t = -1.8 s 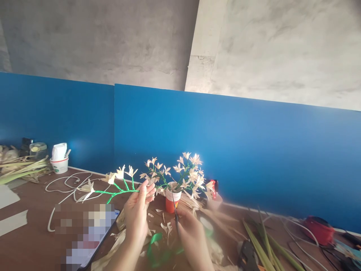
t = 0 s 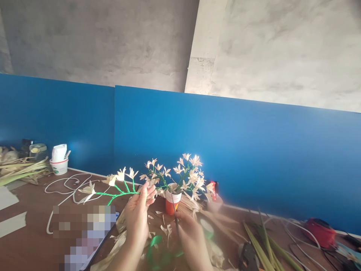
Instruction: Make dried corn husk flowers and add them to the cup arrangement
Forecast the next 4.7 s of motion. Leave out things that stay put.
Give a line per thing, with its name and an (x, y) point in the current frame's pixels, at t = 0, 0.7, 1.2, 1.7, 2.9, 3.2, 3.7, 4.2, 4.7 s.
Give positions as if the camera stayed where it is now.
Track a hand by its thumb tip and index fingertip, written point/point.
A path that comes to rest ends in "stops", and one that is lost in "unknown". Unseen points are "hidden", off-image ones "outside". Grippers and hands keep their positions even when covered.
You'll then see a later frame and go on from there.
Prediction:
green stem with corn husk flowers: (117, 190) (118, 195) (102, 191) (147, 179) (167, 185) (175, 188) (165, 188) stops
dark-handled scissors: (176, 221) (176, 211) (190, 213) (169, 242) hidden hidden hidden hidden hidden
left hand: (144, 186)/(148, 183) (144, 189)/(149, 186) (133, 182)/(136, 180) (164, 192)/(167, 195) (174, 200)/(177, 211) (179, 217)/(180, 214) (170, 195)/(170, 200) (172, 199)/(170, 199) (173, 200)/(170, 203)
right hand: (172, 217)/(171, 217) (178, 214)/(171, 217) (184, 212)/(180, 209) (173, 260)/(169, 246) (178, 209)/(172, 205) (174, 202)/(173, 207) (166, 213)/(166, 216) (166, 209)/(167, 212) (175, 204)/(177, 209)

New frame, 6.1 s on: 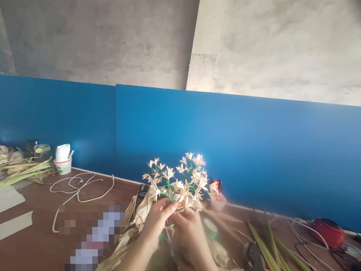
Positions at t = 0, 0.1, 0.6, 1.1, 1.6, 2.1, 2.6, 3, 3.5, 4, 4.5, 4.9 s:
green stem with corn husk flowers: (169, 188) (169, 189) (167, 188) (168, 191) (167, 189) (169, 187) (171, 183) (174, 171) (183, 151) (178, 168) (176, 170) (173, 170)
left hand: (179, 200)/(180, 205) (180, 202)/(181, 206) (175, 198)/(176, 204) (166, 191)/(167, 193) (165, 190)/(168, 191) (176, 198)/(174, 202) (170, 195)/(170, 198) (172, 199)/(173, 196) (162, 199)/(166, 191) (160, 196)/(165, 192) (162, 196)/(165, 192) (167, 197)/(160, 207)
right hand: (171, 211)/(170, 213) (173, 208)/(173, 209) (175, 206)/(173, 210) (168, 212)/(169, 214) (168, 212)/(170, 214) (172, 207)/(170, 210) (174, 199)/(173, 196) (171, 177)/(172, 186) (181, 157)/(181, 164) (178, 175)/(178, 178) (178, 176)/(178, 175) (180, 179)/(179, 180)

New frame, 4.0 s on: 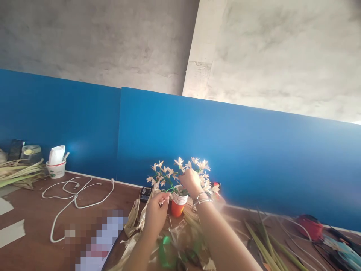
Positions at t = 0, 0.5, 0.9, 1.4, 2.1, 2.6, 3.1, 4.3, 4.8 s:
dark-handled scissors: (180, 251) (180, 251) (180, 251) (179, 251) (178, 250) (183, 238) (186, 239) (184, 233) (194, 215)
pale dried corn husk strip: hidden hidden hidden hidden hidden hidden hidden (139, 218) (174, 205)
left hand: (167, 199)/(170, 195) (169, 199)/(170, 195) (174, 200)/(168, 210) (194, 260)/(198, 257) (143, 220)/(148, 217) (140, 225)/(151, 208) (149, 221)/(151, 212) (139, 229)/(139, 236) (167, 209)/(166, 207)
right hand: (182, 178)/(181, 181) (182, 179)/(182, 178) (187, 182)/(185, 183) (205, 226)/(201, 234) (191, 260)/(181, 247) (191, 247)/(184, 239) (190, 243)/(184, 245) (189, 240)/(181, 236) (188, 219)/(186, 214)

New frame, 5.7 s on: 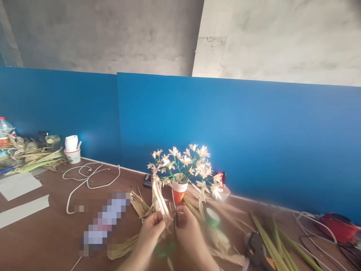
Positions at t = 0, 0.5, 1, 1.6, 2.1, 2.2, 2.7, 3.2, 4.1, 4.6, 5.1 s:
dark-handled scissors: (176, 215) (180, 215) (179, 221) (178, 223) (178, 221) (178, 221) (178, 221) (177, 222) (175, 229) stops
pale dried corn husk strip: (161, 202) (159, 203) (162, 192) stops
left hand: (171, 217)/(164, 226) (173, 212)/(169, 219) (173, 197)/(171, 206) (173, 198)/(172, 206) (174, 197)/(172, 205) (174, 197)/(172, 205) (173, 195)/(171, 205) (171, 191)/(173, 199) (171, 194)/(171, 205) (170, 193)/(169, 203) (169, 192)/(169, 202)
right hand: (171, 223)/(173, 215) (172, 216)/(176, 211) (176, 233)/(169, 230) (174, 232)/(170, 231) (175, 233)/(169, 231) (174, 232)/(169, 232) (175, 233)/(169, 233) (173, 234)/(169, 233) (169, 242)/(167, 244) (168, 245)/(166, 243) (168, 248)/(167, 243)

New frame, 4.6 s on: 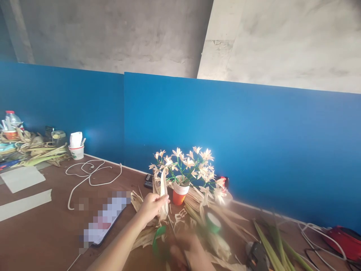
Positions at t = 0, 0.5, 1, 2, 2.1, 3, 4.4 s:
dark-handled scissors: (174, 234) (173, 233) (172, 233) hidden hidden (174, 234) (176, 227)
pale dried corn husk strip: (164, 192) (164, 192) (164, 192) (162, 191) (162, 191) (162, 193) (158, 187)
left hand: (171, 194)/(170, 205) (171, 194)/(169, 204) (171, 194)/(170, 204) (170, 191)/(171, 200) (170, 191)/(171, 199) (171, 193)/(173, 199) (167, 191)/(167, 191)

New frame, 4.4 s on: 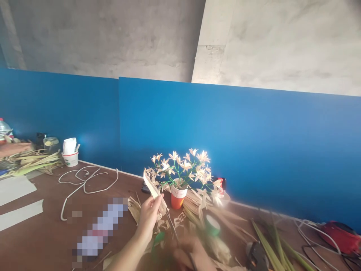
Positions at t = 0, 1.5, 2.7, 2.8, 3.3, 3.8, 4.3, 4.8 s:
pale dried corn husk strip: (155, 192) (161, 195) (163, 197) (161, 195) stops
left hand: (164, 195)/(165, 195) (167, 201)/(169, 204) (171, 203)/(172, 206) (169, 200)/(170, 202) (169, 200)/(169, 199) (170, 202)/(171, 200) (171, 201)/(171, 203) (170, 200)/(171, 207)
right hand: (170, 251)/(168, 253) (173, 249)/(172, 253) (174, 249)/(173, 257) (176, 249)/(174, 257) (171, 247)/(169, 246) (173, 243)/(170, 246) (174, 242)/(171, 250) (173, 240)/(176, 262)

